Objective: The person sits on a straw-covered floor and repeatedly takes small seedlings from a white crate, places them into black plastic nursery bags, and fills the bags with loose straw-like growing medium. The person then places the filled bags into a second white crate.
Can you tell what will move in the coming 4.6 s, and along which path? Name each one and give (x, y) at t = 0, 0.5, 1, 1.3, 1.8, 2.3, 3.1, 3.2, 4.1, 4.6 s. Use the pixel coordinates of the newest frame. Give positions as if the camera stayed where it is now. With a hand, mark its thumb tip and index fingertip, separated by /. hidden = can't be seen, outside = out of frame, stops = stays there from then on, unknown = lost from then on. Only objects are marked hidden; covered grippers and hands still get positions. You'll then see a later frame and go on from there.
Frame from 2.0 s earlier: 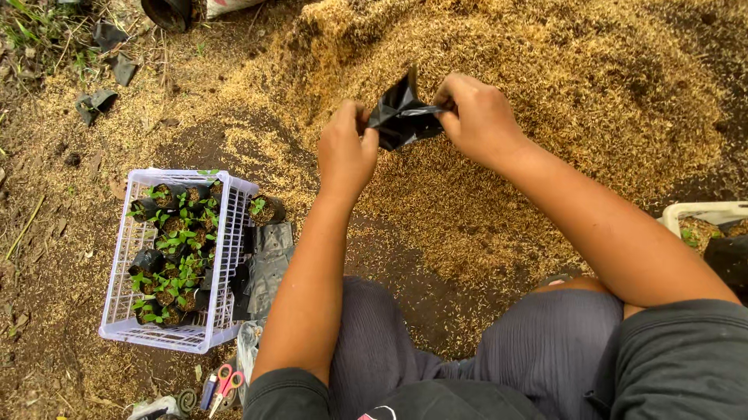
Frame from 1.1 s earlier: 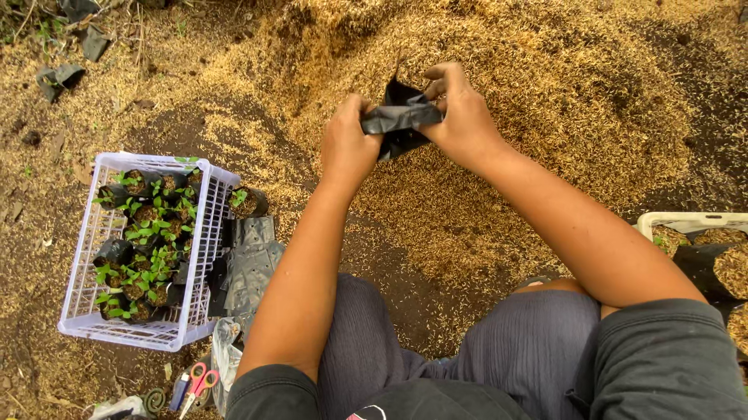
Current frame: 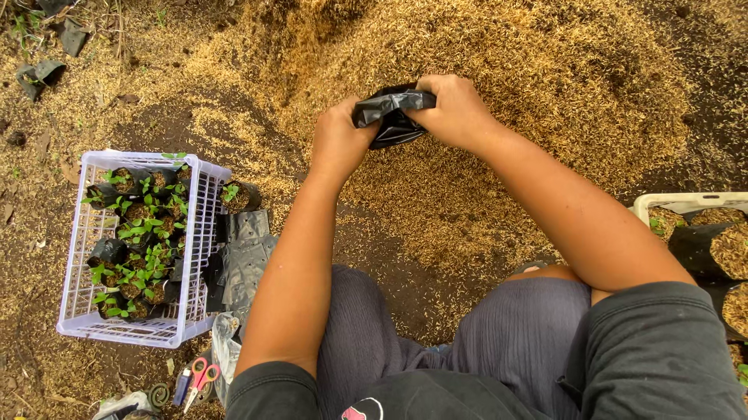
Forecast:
black plastic nursery bag: (393, 114) (390, 130) (388, 112) (386, 115) (389, 111) (384, 111) (383, 99) (371, 95) (369, 113) (373, 95)
left hand: (375, 122)/(370, 122) (372, 131)/(362, 123) (359, 116)/(348, 104) (350, 119)/(345, 89) (363, 114)/(353, 118) (352, 122)/(356, 113) (360, 117)/(358, 105) (351, 116)/(352, 102) (347, 110)/(346, 93) (355, 87)/(352, 82)
right hand: (410, 111)/(417, 110) (401, 122)/(401, 106) (416, 98)/(414, 88) (418, 116)/(411, 86) (406, 115)/(416, 92) (409, 124)/(408, 98) (404, 98)/(420, 68) (391, 101)/(406, 88) (381, 113)/(392, 116) (391, 115)/(384, 105)

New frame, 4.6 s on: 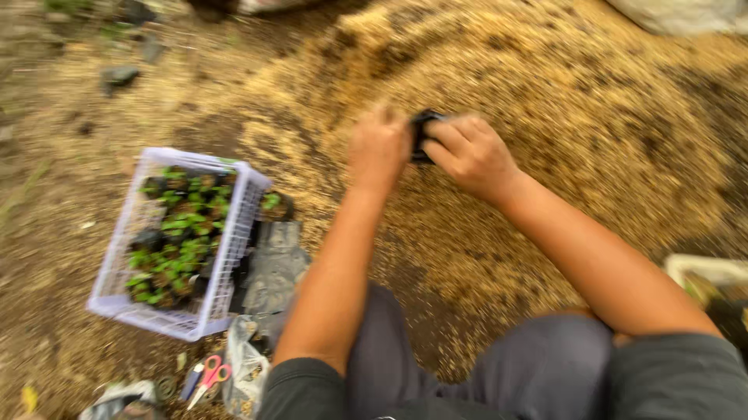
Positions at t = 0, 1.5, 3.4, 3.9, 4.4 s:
black plastic nursery bag: (423, 135) (428, 103) (423, 121) (433, 143) (439, 150)
left hand: (407, 126)/(404, 122) (387, 122)/(374, 119) (368, 116)/(358, 106) (385, 126)/(388, 130) (390, 136)/(388, 119)
right hand: (437, 155)/(433, 145) (450, 107)/(459, 112) (448, 117)/(449, 105) (419, 144)/(405, 133) (429, 157)/(417, 154)

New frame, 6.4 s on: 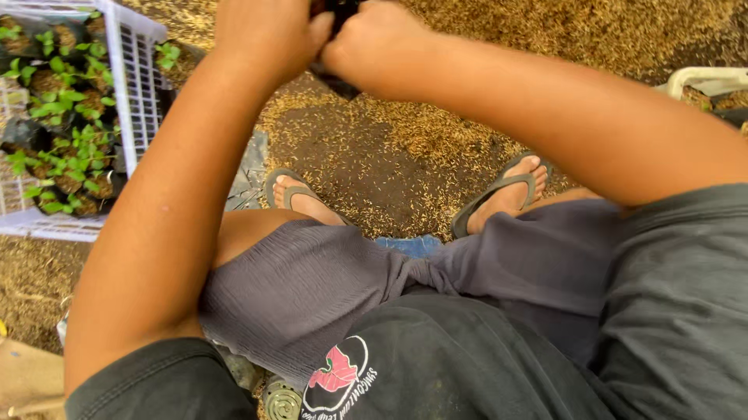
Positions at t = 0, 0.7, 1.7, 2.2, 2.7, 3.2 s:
black plastic nursery bag: (337, 47) (325, 115) (352, 96) (347, 87) (335, 111) (334, 111)
left hand: (327, 18)/(311, 6) (306, 125)/(306, 112) (335, 111)/(340, 83) (325, 97)/(328, 74) (311, 124)/(312, 101) (312, 118)/(321, 90)
right hand: (348, 73)/(347, 64) (450, 121)/(490, 103) (381, 87)/(373, 82) (370, 75)/(364, 79) (432, 152)/(404, 137) (432, 111)/(424, 92)

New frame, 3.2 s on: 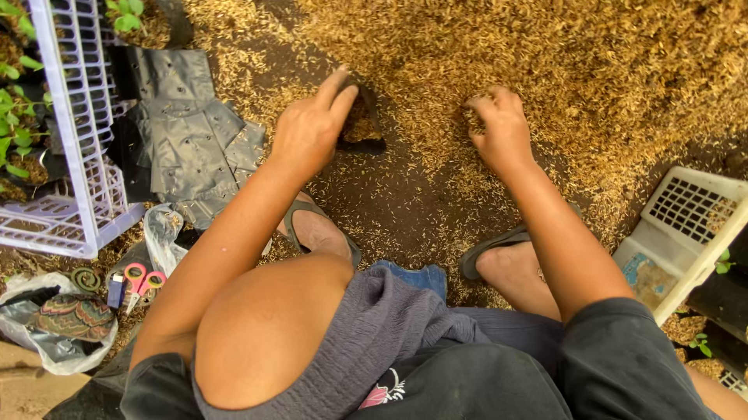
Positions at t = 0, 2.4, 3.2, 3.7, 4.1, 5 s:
black plastic nursery bag: (358, 119) (336, 92) (336, 92) (354, 104) (334, 99) (353, 131)
left hand: (327, 120)/(345, 88) (473, 126)/(486, 98) (470, 156)/(494, 134) (357, 82)/(356, 81) (321, 85)/(326, 69) (346, 146)/(332, 133)

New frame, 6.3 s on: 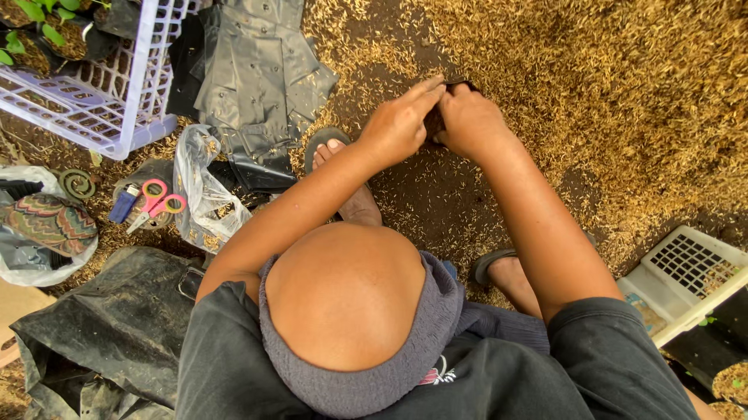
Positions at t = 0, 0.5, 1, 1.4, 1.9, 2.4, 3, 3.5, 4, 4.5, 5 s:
left hand: (415, 123)/(441, 87) (427, 140)/(433, 111) (430, 129)/(428, 119) (403, 245)/(394, 237) (405, 246)/(408, 234) (408, 226)/(409, 215) (402, 216)/(400, 209) (400, 171)/(397, 171) outside outside outside
right hand: (443, 139)/(450, 104) (542, 125)/(562, 111) (540, 163)/(559, 145) (514, 130)/(526, 109) (472, 106)/(476, 87) (468, 74)/(482, 62) outside outside outside outside (559, 31)/outside

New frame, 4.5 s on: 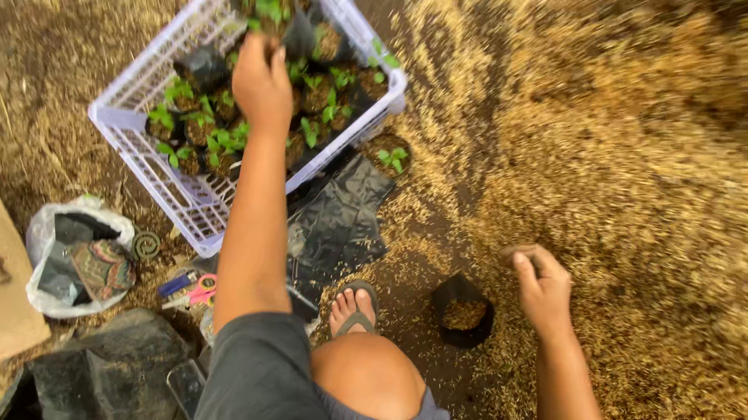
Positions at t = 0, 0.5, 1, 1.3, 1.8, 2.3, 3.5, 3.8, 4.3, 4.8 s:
seedling in small black bag: (268, 16) (599, 314) outside outside outside outside outside outside outside (716, 391)
left hand: (283, 53)/(275, 48) (531, 301)/(544, 294) outside outside (662, 354)/(669, 344) (351, 282)/(349, 274) (716, 269)/(713, 258) (713, 264)/(698, 263) (734, 341)/(716, 311) (721, 332)/(705, 309)
right hand: (516, 254)/(510, 251) (560, 363)/(659, 299) outside outside (723, 404)/outside outside (734, 387)/outside (708, 398)/outside outside outside

